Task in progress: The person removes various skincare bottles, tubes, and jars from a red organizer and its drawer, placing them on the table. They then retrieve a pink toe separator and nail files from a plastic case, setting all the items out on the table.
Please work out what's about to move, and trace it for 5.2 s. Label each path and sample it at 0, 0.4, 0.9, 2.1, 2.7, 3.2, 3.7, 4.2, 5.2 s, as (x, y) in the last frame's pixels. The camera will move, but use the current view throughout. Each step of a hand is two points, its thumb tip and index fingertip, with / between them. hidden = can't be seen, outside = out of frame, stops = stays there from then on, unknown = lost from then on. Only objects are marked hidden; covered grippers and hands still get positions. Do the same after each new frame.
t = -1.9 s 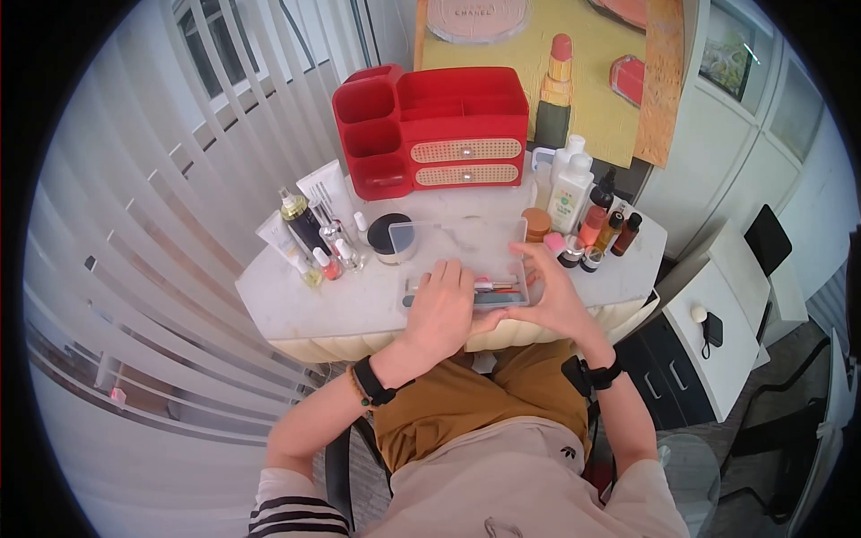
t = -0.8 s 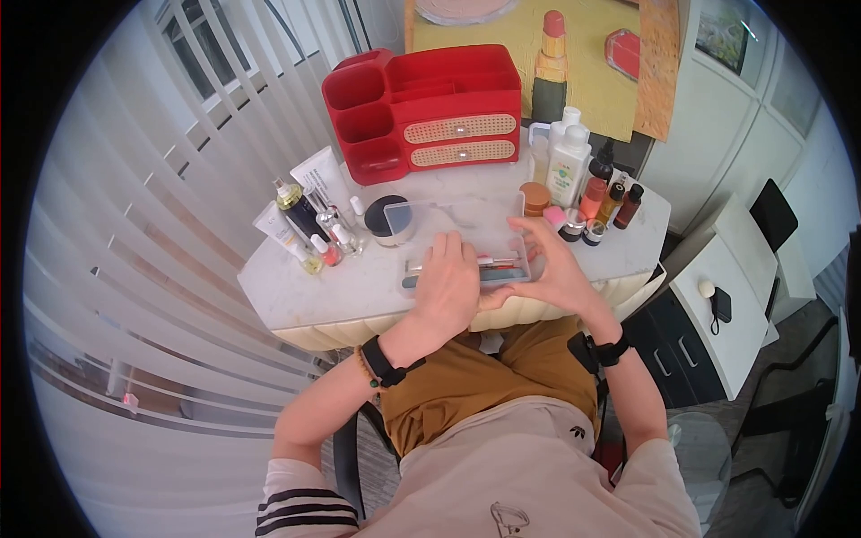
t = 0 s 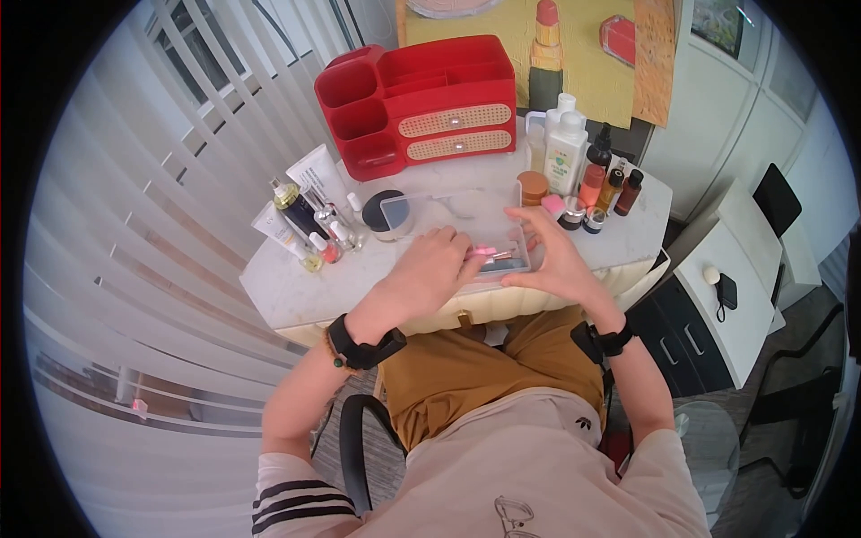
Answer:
pink foam toe separator: (479, 252) (469, 235) (439, 148) (447, 143) (503, 189) (556, 308) (558, 333) (553, 330) (570, 329)
left hand: (478, 265)/(464, 251) (465, 242)/(462, 230) (450, 141)/(439, 133) (450, 130)/(449, 119) (506, 179)/(509, 155) (582, 306)/(570, 260) (591, 345)/(569, 290) (591, 346)/(565, 289) (541, 408)/(549, 275)
right hand: (507, 282)/(508, 211) (506, 282)/(508, 212) (508, 282)/(508, 213) (508, 283)/(509, 213) (516, 275)/(526, 210) (558, 393)/(624, 261) (594, 434)/(619, 316) (591, 432)/(619, 323) (587, 398)/(646, 301)

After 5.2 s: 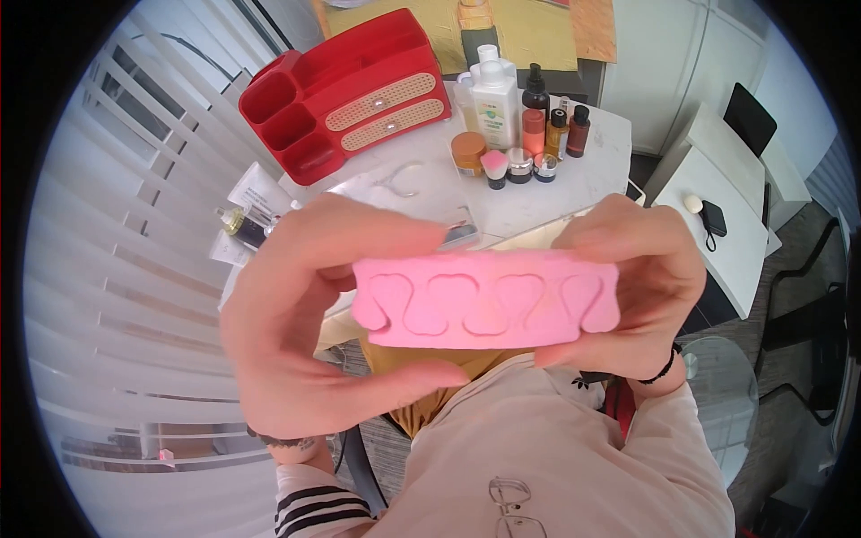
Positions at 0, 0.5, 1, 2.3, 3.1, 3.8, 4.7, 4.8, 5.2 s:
pink foam toe separator: (486, 299) (489, 303) (490, 315) (416, 195) stops
bunch of nail files and manicure tools: (457, 231) (457, 231) (457, 231) (457, 231) (418, 245) (427, 239) (347, 196) (302, 214) (295, 293)
left hand: (464, 396)/(412, 245) (412, 366)/(366, 258) (449, 374)/(414, 264) (368, 139)/(348, 127) (438, 264)/(408, 236) (447, 264)/(413, 235) (376, 221)/(357, 191) (334, 232)/(318, 207) (304, 308)/(292, 293)
right hand: (525, 377)/(568, 248) (531, 394)/(582, 242) (532, 399)/(584, 249) (497, 187)/(515, 206) (466, 221)/(473, 214) (472, 208)/(472, 209) (477, 220)/(470, 217) stops

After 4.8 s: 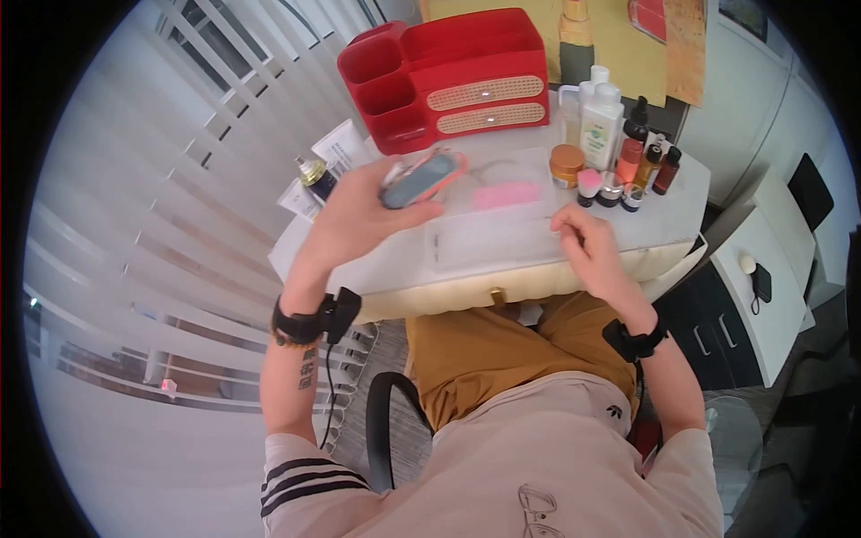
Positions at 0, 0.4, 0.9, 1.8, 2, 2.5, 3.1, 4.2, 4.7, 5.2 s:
bunch of nail files and manicure tools: (412, 182) (365, 259) (369, 262) (355, 269) (355, 269) (358, 267) (361, 264) stops
left hand: (435, 208)/(419, 179) (370, 276)/(360, 259) (377, 276)/(362, 245) (373, 289)/(360, 289) (372, 291)/(358, 285) (388, 287)/(363, 244) (380, 293)/(361, 273) (374, 292)/(368, 288) stops
right hand: (566, 231)/(560, 227) (566, 231)/(560, 229) (564, 227)/(558, 229) (565, 226)/(558, 230) (566, 227)/(559, 231) (566, 226)/(559, 230) (571, 221)/(566, 223) (460, 501)/(396, 529) outside (515, 424)/(524, 429)

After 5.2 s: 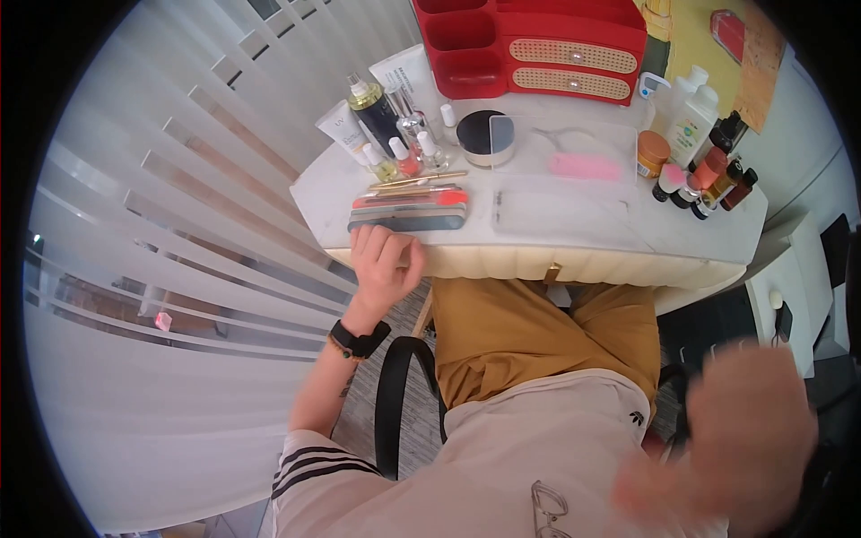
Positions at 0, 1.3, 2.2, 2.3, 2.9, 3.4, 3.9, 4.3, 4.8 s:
clear plastic hinged case: (565, 186) (572, 183) (226, 125) (219, 127) (312, 173) (314, 167) (320, 186) stops
left hand: (415, 239)/(411, 243) (568, 257)/(580, 236) (234, 179)/(231, 175) (240, 177)/(237, 172) (322, 189)/(318, 183) (334, 186)/(330, 178) (327, 198)/(311, 181) (333, 198)/(317, 183) (427, 152)/(420, 146)
right hand: (646, 455)/(667, 464) (671, 201)/(682, 227) (650, 209)/(674, 229) (649, 204)/(672, 225) (642, 200)/(666, 219) (639, 197)/(664, 218) (641, 200)/(662, 219) (639, 199)/(661, 218) (633, 193)/(655, 212)

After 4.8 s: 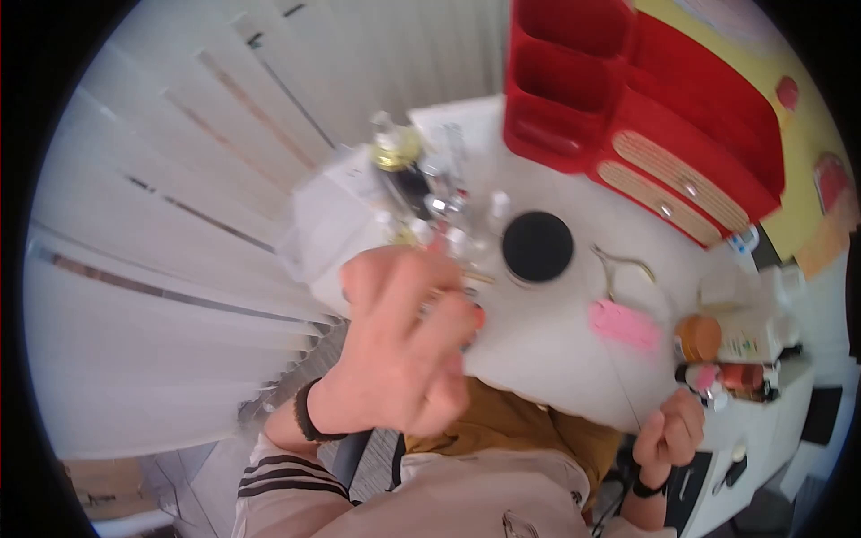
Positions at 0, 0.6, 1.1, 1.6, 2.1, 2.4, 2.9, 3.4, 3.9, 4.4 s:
left hand: (452, 357)/(446, 328) (646, 429)/(692, 394) (665, 422)/(703, 387) (649, 395)/(712, 363) (668, 395)/(736, 345) (656, 395)/(727, 340) (665, 408)/(732, 349) (678, 431)/(741, 350) (662, 433)/(733, 335) (665, 416)/(741, 350)
right hand: (654, 406)/(662, 427) (626, 480)/(632, 488) (638, 473)/(636, 487) (617, 470)/(624, 477) (621, 463)/(630, 476) (619, 467)/(634, 475) (621, 468)/(640, 464) (630, 469)/(642, 459) stops

